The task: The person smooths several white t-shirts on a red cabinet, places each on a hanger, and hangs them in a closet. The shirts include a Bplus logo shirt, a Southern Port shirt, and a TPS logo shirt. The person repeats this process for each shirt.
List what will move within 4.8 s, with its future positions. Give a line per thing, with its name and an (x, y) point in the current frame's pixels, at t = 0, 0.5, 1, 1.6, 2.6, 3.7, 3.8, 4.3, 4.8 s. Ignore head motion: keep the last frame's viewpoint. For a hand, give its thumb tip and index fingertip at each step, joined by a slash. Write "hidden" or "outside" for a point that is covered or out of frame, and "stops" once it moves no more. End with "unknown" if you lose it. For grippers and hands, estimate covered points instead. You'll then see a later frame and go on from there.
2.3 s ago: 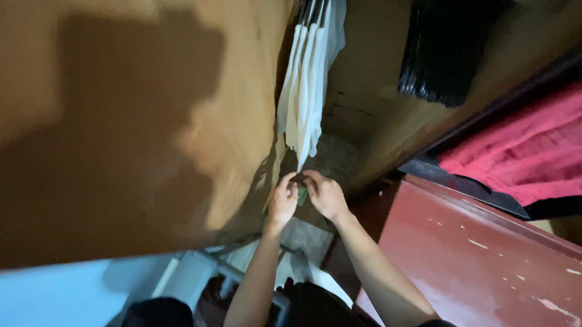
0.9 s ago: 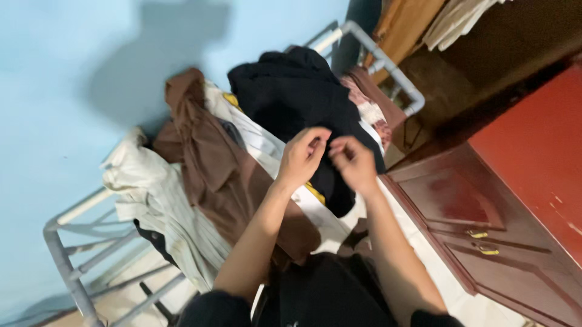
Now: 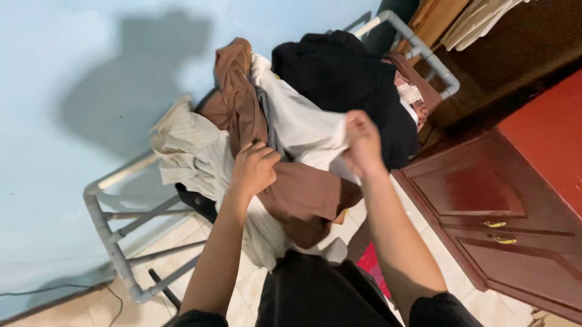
white TPS logo t-shirt: (305, 123) (309, 117) (383, 189) (486, 292) outside outside outside outside outside
left hand: (268, 164)/(273, 161) (298, 164)/(306, 155) (302, 168)/(305, 161) (441, 250)/(457, 228) outside outside outside outside outside
right hand: (347, 119)/(346, 121) (322, 150)/(337, 138) (460, 208)/(440, 179) outside/(573, 305) outside outside outside outside outside

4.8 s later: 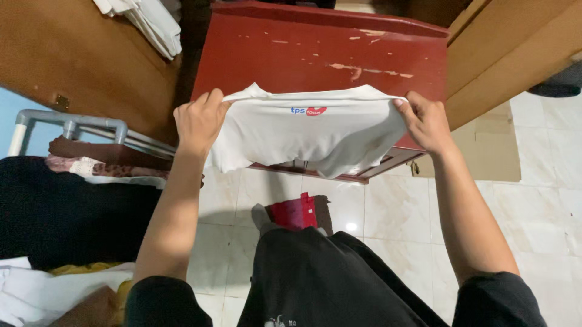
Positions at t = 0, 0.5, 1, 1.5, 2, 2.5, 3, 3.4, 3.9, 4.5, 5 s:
white TPS logo t-shirt: (305, 129) (331, 127) (324, 90) (319, 98) (321, 110) (305, 99) (310, 95) (309, 98) (316, 92) (319, 94) (315, 100)
left hand: (232, 100)/(215, 105) (237, 83)/(235, 83) (257, 27)/(248, 32) (269, 27)/(262, 24) (337, 67)/(343, 58) (368, 69)/(376, 50) (368, 68)/(377, 50) (367, 68)/(375, 55) (424, 128)/(426, 122) (392, 87)/(393, 72) (382, 80)/(384, 63)
right hand: (397, 101)/(408, 113) (429, 94)/(429, 100) (412, 43)/(419, 48) (389, 49)/(399, 52) (398, 65)/(404, 66) (410, 102)/(414, 98) (443, 104)/(437, 105) (453, 92)/(451, 92) (451, 96)/(451, 91) (432, 97)/(446, 77) (425, 102)/(437, 86)

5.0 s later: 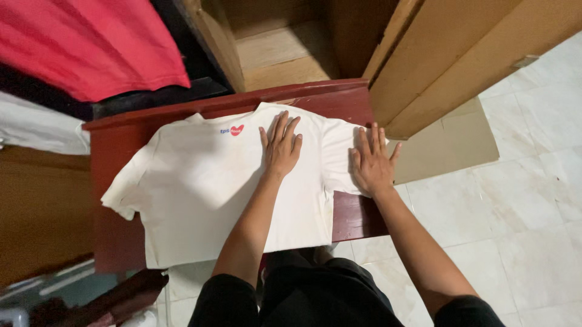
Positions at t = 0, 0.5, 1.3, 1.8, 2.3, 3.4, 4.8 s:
white TPS logo t-shirt: (235, 182) (238, 180) (239, 176) (248, 175) (254, 178) (236, 179) (211, 184)
left hand: (300, 138)/(297, 119) (209, 203)/(201, 189) (186, 232)/(178, 216) (212, 159)/(209, 145) (195, 138)/(190, 123) (114, 170)/(108, 169) (102, 161)/(99, 161)
right hand: (349, 151)/(358, 129) (340, 180)/(348, 154) (308, 206)/(314, 188) (278, 149)/(278, 132) (283, 126)/(281, 109) (158, 174)/(149, 160) (125, 200)/(121, 197)

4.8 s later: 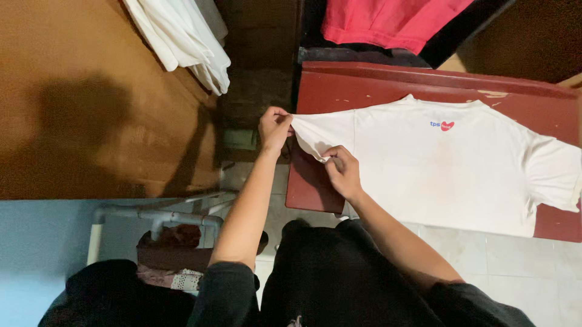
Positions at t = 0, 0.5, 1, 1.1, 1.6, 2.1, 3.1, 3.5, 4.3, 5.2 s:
white TPS logo t-shirt: (441, 168) (443, 169) (458, 163) (457, 161) (457, 162) (456, 183) (461, 157) (456, 160) (450, 165) (452, 164)
left hand: (290, 113)/(286, 112) (322, 166)/(324, 145) (392, 184)/(392, 163) (400, 189)/(397, 167) (394, 186)/(389, 165) (395, 197)/(386, 178) (421, 156)/(419, 136) (388, 180)/(383, 161) (338, 216)/(331, 205) (350, 211)/(344, 207)
right hand: (328, 161)/(324, 156) (349, 183)/(347, 162) (404, 192)/(406, 168) (417, 192)/(418, 169) (502, 200)/(506, 177) (509, 206)/(513, 187) (474, 155)/(478, 131) (493, 177)/(500, 156) (508, 236)/(508, 231) (525, 221)/(529, 218)

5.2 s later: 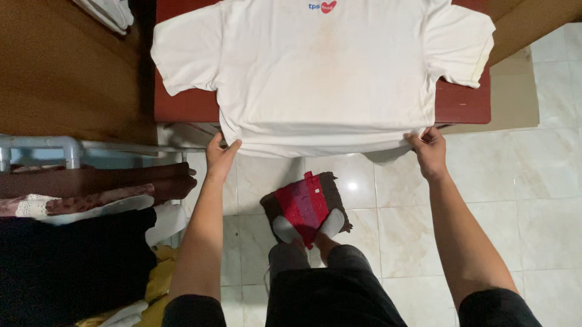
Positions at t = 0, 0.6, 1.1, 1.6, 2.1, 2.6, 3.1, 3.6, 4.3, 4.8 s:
white TPS logo t-shirt: (326, 74) (295, 48) stops
black plastic hanger: hidden hidden hidden hidden hidden hidden outside outside outside (142, 8)
left hand: (238, 140)/(233, 136) (250, 135)/(247, 115) (230, 128)/(227, 116) (183, 111)/(184, 103) outside outside outside outside outside (107, 24)/(97, 1)
right hand: (410, 135)/(415, 132) (393, 133)/(404, 114) (346, 114)/(352, 97) (226, 91)/(223, 70) outside outside outside outside outside (218, 40)/(203, 33)

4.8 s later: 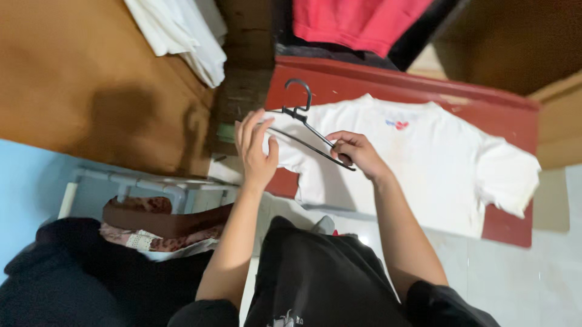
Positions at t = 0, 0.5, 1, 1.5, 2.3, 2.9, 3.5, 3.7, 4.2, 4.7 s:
white TPS logo t-shirt: (400, 163) (400, 163) (400, 163) (400, 163) (375, 171) (376, 175) (377, 177) (380, 176) stops
black plastic hanger: (296, 125) (361, 148) (424, 134) (426, 129) (457, 113) (456, 117) (453, 118) (462, 117) (430, 120) (419, 112)
left hand: (272, 138)/(272, 123) (333, 152)/(334, 137) (401, 152)/(406, 144) (396, 126)/(398, 122) (359, 105)/(366, 101) (360, 123)/(362, 120) (365, 117)/(368, 113) (363, 118)/(366, 116) (379, 120)/(381, 118) (399, 113)/(391, 107)
right hand: (340, 149)/(329, 141) (394, 178)/(387, 176) (418, 170)/(414, 163) (435, 130)/(435, 123) (469, 114)/(468, 112) (457, 122)/(459, 122) (460, 119)/(461, 118) (468, 119)/(468, 116) (436, 120)/(437, 118) (423, 111)/(423, 111)

